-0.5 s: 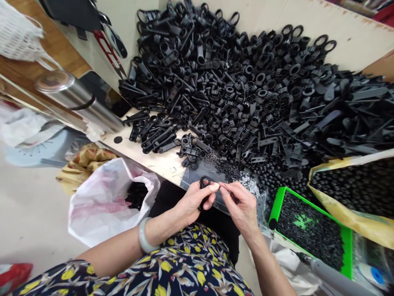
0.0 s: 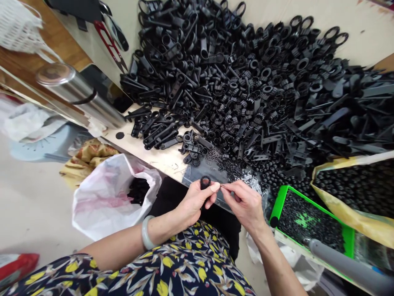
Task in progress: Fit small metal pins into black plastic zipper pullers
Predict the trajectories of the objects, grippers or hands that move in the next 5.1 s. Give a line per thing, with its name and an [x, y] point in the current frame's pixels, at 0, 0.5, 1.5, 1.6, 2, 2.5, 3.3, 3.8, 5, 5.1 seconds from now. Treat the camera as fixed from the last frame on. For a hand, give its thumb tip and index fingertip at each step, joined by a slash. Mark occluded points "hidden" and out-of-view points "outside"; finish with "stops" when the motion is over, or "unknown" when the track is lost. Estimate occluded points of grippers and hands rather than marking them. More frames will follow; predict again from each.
black plastic ring-ended puller: [205, 186] [207, 186] [209, 195] [209, 196] [207, 195] [209, 191] [208, 186] [208, 185] [199, 182] [185, 168]
thin metal needle tool: [222, 187] [225, 187] [222, 197] [222, 197] [217, 196] [215, 196] [218, 191] [215, 190] [201, 188] [200, 188]
left hand: [221, 183]/[215, 192] [223, 184]/[220, 192] [216, 196]/[218, 197] [216, 196]/[218, 197] [217, 201]/[218, 200] [218, 195]/[214, 200] [215, 190]/[216, 189] [215, 190]/[216, 188] [198, 189]/[206, 175] [172, 171]/[179, 158]
right hand: [225, 189]/[220, 188] [228, 189]/[224, 189] [221, 192]/[216, 190] [221, 192]/[216, 190] [219, 197]/[214, 193] [218, 195]/[213, 195] [228, 200]/[220, 190] [226, 199]/[217, 190] [214, 201]/[203, 187] [219, 204]/[207, 188]

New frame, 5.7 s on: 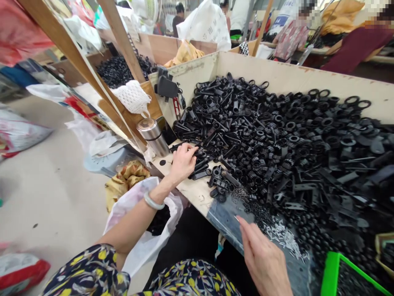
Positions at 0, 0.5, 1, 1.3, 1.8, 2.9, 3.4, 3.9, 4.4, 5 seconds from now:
black plastic ring-ended puller: [231, 179] [231, 183] [231, 181] [227, 185] [230, 252] [225, 218] [229, 223] [233, 228] [235, 231] [246, 225]
thin metal needle tool: hidden hidden hidden hidden [239, 250] [247, 209] [244, 230] hidden hidden [251, 211]
left hand: [195, 158]/[199, 151] [189, 159]/[195, 155] [198, 157]/[205, 151] [200, 163]/[205, 157] [229, 263]/[244, 252] [234, 224]/[233, 225] [243, 231]/[236, 231] [244, 240]/[239, 236] [245, 245]/[239, 243] [241, 228]/[240, 228]
right hand: [248, 235]/[239, 220] [235, 189]/[232, 182] [237, 188]/[234, 181] [231, 189]/[228, 184] [241, 262]/[248, 267] [250, 215]/[246, 215] [245, 231]/[240, 230] [240, 232]/[236, 221] [243, 237]/[240, 224] [252, 219]/[250, 219]

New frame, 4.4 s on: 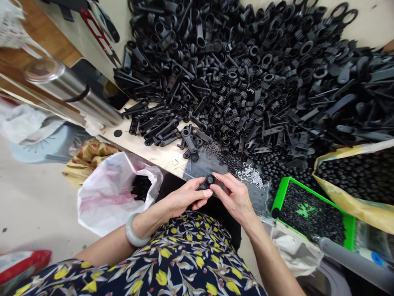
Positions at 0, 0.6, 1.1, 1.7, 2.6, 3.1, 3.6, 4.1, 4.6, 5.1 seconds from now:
black plastic ring-ended puller: [207, 183] [219, 175] [221, 175] [204, 171] [201, 174] [201, 175] [201, 176] stops
thin metal needle tool: hidden [224, 162] [224, 161] [220, 178] [218, 178] [218, 178] [219, 179] stops
left hand: [216, 191]/[212, 191] [216, 177]/[215, 178] [220, 176]/[217, 177] [218, 177]/[210, 183] [216, 174]/[208, 183] [215, 176]/[210, 183] [216, 177]/[210, 184] stops
right hand: [216, 185]/[213, 175] [225, 168]/[224, 168] [227, 167]/[225, 168] [222, 181]/[219, 180] [219, 181]/[218, 178] [220, 183]/[217, 182] stops

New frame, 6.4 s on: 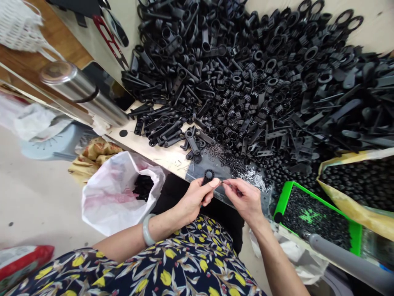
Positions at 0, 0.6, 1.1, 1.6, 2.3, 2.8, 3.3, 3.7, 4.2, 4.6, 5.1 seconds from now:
black plastic ring-ended puller: [207, 178] [212, 188] [211, 189] [214, 184] [211, 181] [208, 183] [182, 164] [150, 113] hidden hidden hidden
black plastic ring-ended puller: [206, 138] [206, 138] [206, 138] [206, 138] [206, 138] [206, 138] [206, 138] [204, 137] [207, 170] [200, 168] [205, 170]
thin metal needle tool: [223, 183] [222, 184] [220, 193] [220, 191] [219, 187] [215, 189] [208, 191] [211, 181] [214, 170] [217, 162] [220, 172]
left hand: [219, 179]/[218, 188] [215, 195]/[214, 189] [217, 192]/[215, 190] [220, 187]/[217, 189] [218, 185]/[216, 185] [214, 187]/[212, 187] [186, 165]/[188, 159] [163, 120]/[160, 106] [214, 168]/[215, 168] [211, 173]/[203, 170] [216, 176]/[208, 173]
right hand: [226, 185]/[223, 186] [224, 186]/[220, 185] [222, 190]/[217, 187] [223, 192]/[218, 188] [226, 192]/[222, 187] [223, 197]/[218, 190] [218, 199]/[210, 191] [212, 144]/[213, 139] [219, 182]/[215, 188] [219, 165]/[218, 165] [222, 175]/[218, 174]

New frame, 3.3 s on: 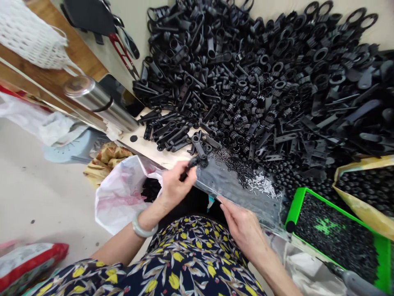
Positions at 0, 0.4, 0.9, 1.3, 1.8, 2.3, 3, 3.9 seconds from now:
black plastic ring-ended puller: [188, 169] [159, 119] hidden hidden hidden hidden hidden hidden
black plastic ring-ended puller: [212, 142] [211, 141] [214, 175] [207, 173] [211, 175] [211, 179] [214, 185] [227, 179]
thin metal needle tool: [214, 196] [217, 185] [221, 174] [223, 166] [226, 177] [224, 181] hidden [237, 166]
left hand: [193, 169]/[194, 164] [171, 126]/[168, 112] [220, 172]/[221, 173] [218, 177]/[210, 174] [223, 181]/[215, 178] [224, 182]/[216, 180] [226, 195]/[220, 190] [224, 181]/[226, 182]
right hand: [225, 204]/[216, 196] [218, 148]/[219, 143] [225, 187]/[221, 193] [226, 170]/[224, 169] [229, 180]/[225, 178] [227, 181]/[223, 180] [219, 186]/[215, 178] [239, 173]/[235, 173]

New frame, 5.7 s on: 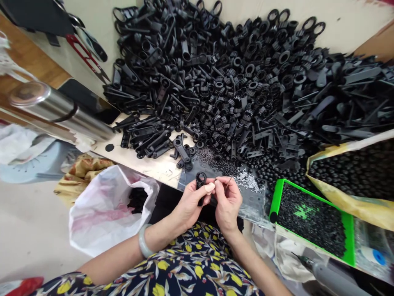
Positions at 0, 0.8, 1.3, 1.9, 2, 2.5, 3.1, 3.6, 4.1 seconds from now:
black plastic ring-ended puller: [201, 182] [200, 186] [199, 187] [202, 187] [201, 187] [202, 188] [204, 195] [203, 196] [204, 175]
thin metal needle tool: [229, 180] [225, 184] [225, 187] [215, 191] [215, 190] [218, 197] [218, 197] [215, 201] hidden
left hand: [215, 184]/[214, 185] [211, 188]/[209, 191] [211, 189]/[208, 193] [211, 191]/[207, 197] [212, 191]/[207, 196] [214, 192]/[210, 195] [213, 203]/[211, 193] [212, 201]/[210, 195] [203, 186]/[209, 172]
right hand: [218, 183]/[216, 182] [215, 189]/[214, 188] [215, 190]/[214, 189] [217, 195]/[213, 193] [217, 195]/[213, 193] [218, 194]/[213, 194] [217, 194]/[212, 192] [215, 198]/[208, 195] [217, 188]/[212, 187]

